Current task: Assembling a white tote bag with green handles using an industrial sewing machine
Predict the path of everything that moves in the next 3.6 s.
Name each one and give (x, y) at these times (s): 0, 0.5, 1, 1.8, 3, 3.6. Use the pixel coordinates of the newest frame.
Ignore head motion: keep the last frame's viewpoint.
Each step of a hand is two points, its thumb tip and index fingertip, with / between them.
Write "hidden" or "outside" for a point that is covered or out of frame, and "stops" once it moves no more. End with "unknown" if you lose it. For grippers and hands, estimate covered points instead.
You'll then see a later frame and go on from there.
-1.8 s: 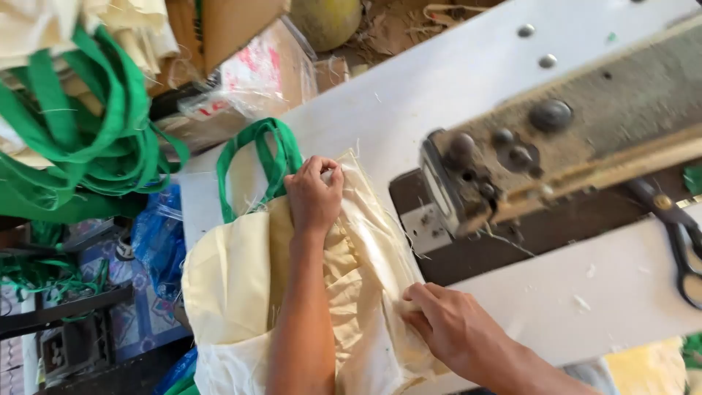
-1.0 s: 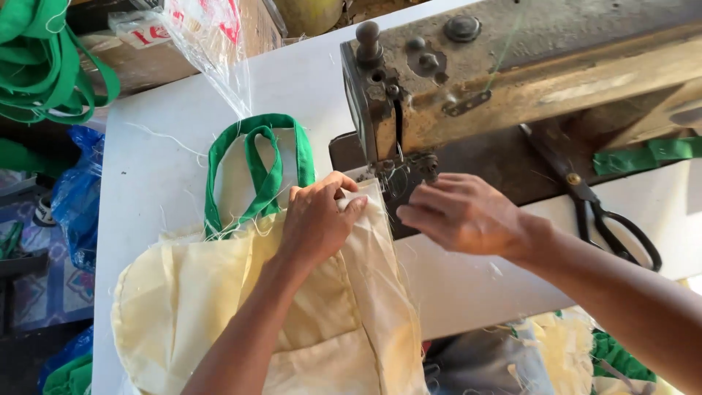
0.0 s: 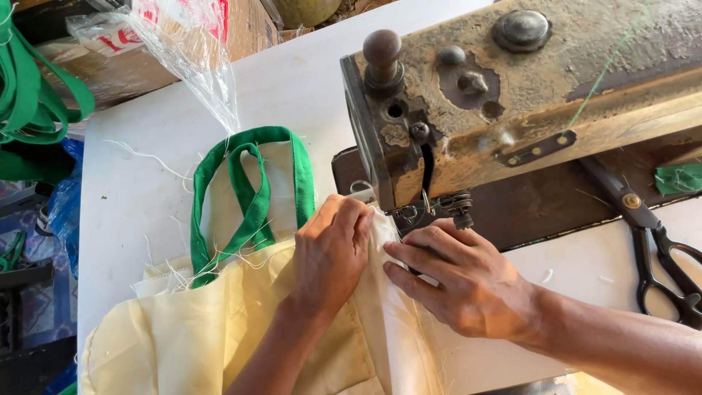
cream-white tote bag with green handles: (263, 335) (270, 332) (270, 232) (269, 265) (264, 329) (274, 333)
left hand: (364, 209)/(359, 221) (366, 208)/(360, 220) (365, 230)/(371, 227) (400, 274)/(397, 228) (401, 283)/(399, 231) (402, 276)/(397, 227)
right hand: (404, 275)/(394, 264) (410, 278)/(391, 242) (410, 278)/(390, 246) (408, 284)/(393, 254) (412, 285)/(400, 244) (410, 281)/(403, 241)

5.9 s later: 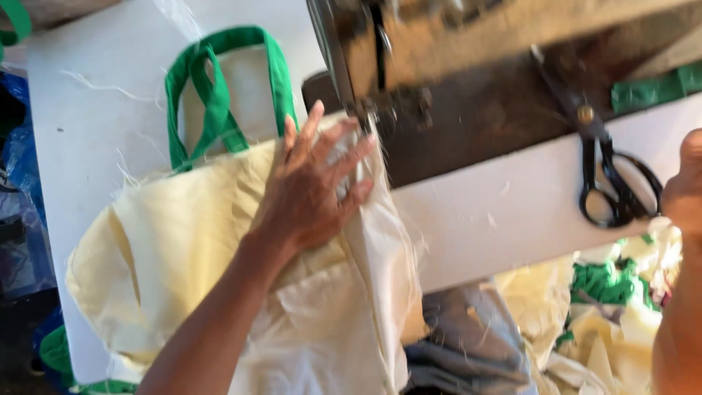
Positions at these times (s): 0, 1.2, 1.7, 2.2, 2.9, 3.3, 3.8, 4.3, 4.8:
cream-white tote bag with green handles: (252, 269) (298, 292) (280, 275) (283, 262) (310, 305) (309, 336) (298, 323) (283, 335) (272, 339)
left hand: (368, 181)/(375, 142) (324, 327)/(334, 338) (343, 297)/(331, 222) (337, 282)/(326, 226) outside outside outside outside outside
right hand: (682, 160)/(691, 164) outside (409, 373)/(432, 380) (459, 339)/(469, 321) outside/(429, 363) outside outside outside/(393, 374) outside

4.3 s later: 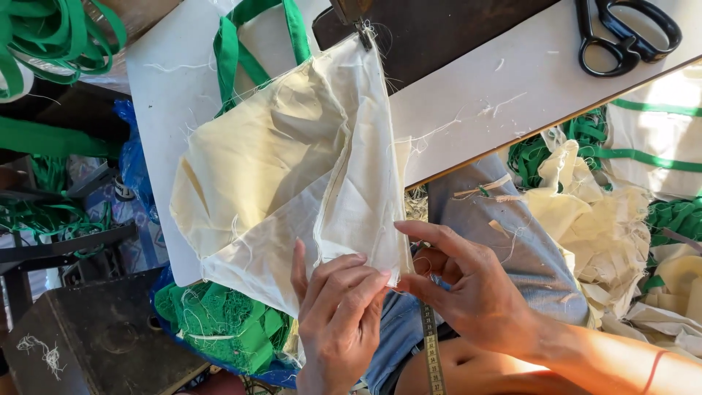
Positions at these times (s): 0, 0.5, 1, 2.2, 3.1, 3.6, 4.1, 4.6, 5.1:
cream-white tote bag with green handles: (296, 181) (287, 181) (273, 187) (305, 181) (294, 178) (293, 182) (285, 183) stops
left hand: (386, 280)/(388, 276) (346, 294)/(337, 300) (319, 306)/(317, 296) (392, 289)/(394, 294) (364, 282)/(358, 298) (378, 288)/(385, 282) (380, 294)/(385, 291) (360, 282)/(378, 286) (365, 290)/(382, 301)
right hand: (401, 281)/(398, 229) (375, 259)/(355, 235) (359, 263)/(345, 219) (409, 290)/(401, 217) (409, 276)/(394, 271) (396, 275)/(392, 277) (388, 289)/(373, 273) (375, 227)/(375, 224) (495, 37)/(470, 50)

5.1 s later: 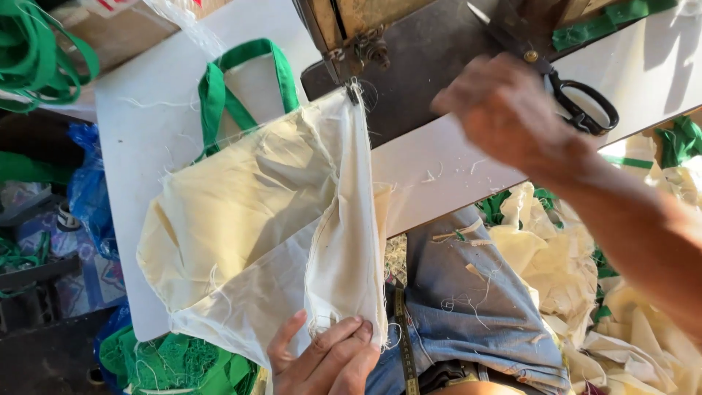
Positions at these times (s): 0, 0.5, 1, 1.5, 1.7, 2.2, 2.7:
cream-white tote bag with green handles: (274, 230) (266, 235) (275, 229) (269, 230) (275, 220) (268, 211) (263, 207)
left hand: (359, 345)/(375, 354) (360, 326)/(373, 333) (365, 332)/(377, 356) (371, 343)/(377, 349) (375, 342)/(381, 348) (327, 353)/(328, 360) (303, 338)/(319, 332)
right hand: (468, 101)/(446, 110) (445, 96)/(445, 114) (395, 216)/(376, 189) (495, 274)/(480, 289) (483, 278)/(490, 301) (365, 193)/(366, 187) (346, 167)/(345, 160)

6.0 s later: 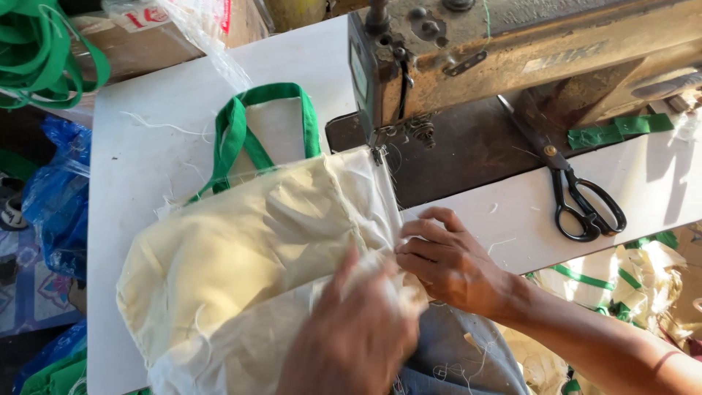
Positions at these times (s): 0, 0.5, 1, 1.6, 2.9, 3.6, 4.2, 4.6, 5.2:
cream-white tote bag with green handles: (269, 280) (289, 231) (275, 208) (271, 227) (279, 228) (277, 201) (291, 187) (307, 187) (299, 187)
left hand: (401, 323)/(400, 335) (377, 255)/(385, 250) (363, 220)/(371, 217) (397, 312)/(415, 327) (419, 336)/(416, 351) (396, 291)/(403, 313) (402, 261)/(409, 287) (406, 258)/(407, 289) (406, 260)/(405, 292)
right hand: (404, 264)/(402, 263) (406, 253)/(408, 255) (398, 212)/(397, 220) (384, 177)/(388, 186) (414, 227)/(387, 202) (410, 196)/(384, 171) (433, 224)/(425, 216) (423, 240)/(410, 237) (470, 230)/(467, 229)

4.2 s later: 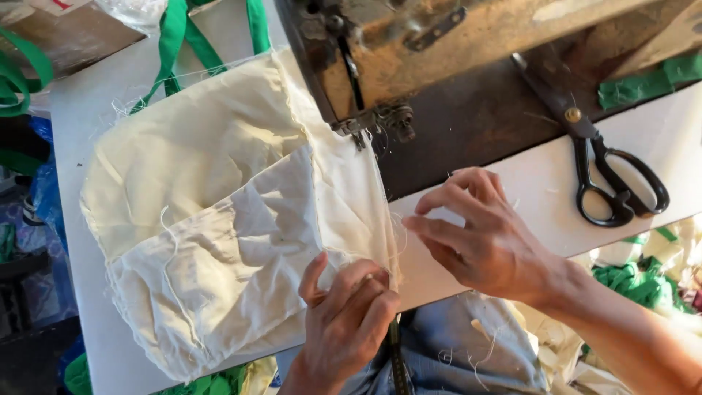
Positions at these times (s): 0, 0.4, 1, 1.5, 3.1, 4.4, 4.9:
cream-white tote bag with green handles: (241, 203) (254, 207) (246, 206) (247, 208) (238, 217) (187, 292) (197, 284)
left hand: (381, 278)/(389, 308) (384, 276)/(384, 314) (383, 279)/(382, 318) (382, 284)/(384, 318) (381, 290)/(371, 290) (300, 193)/(319, 199) (316, 206)/(300, 185)
right hand: (418, 227)/(407, 221) (400, 259)/(386, 253) (462, 232)/(459, 232) (412, 259)/(418, 258) (399, 268)/(399, 271) unknown

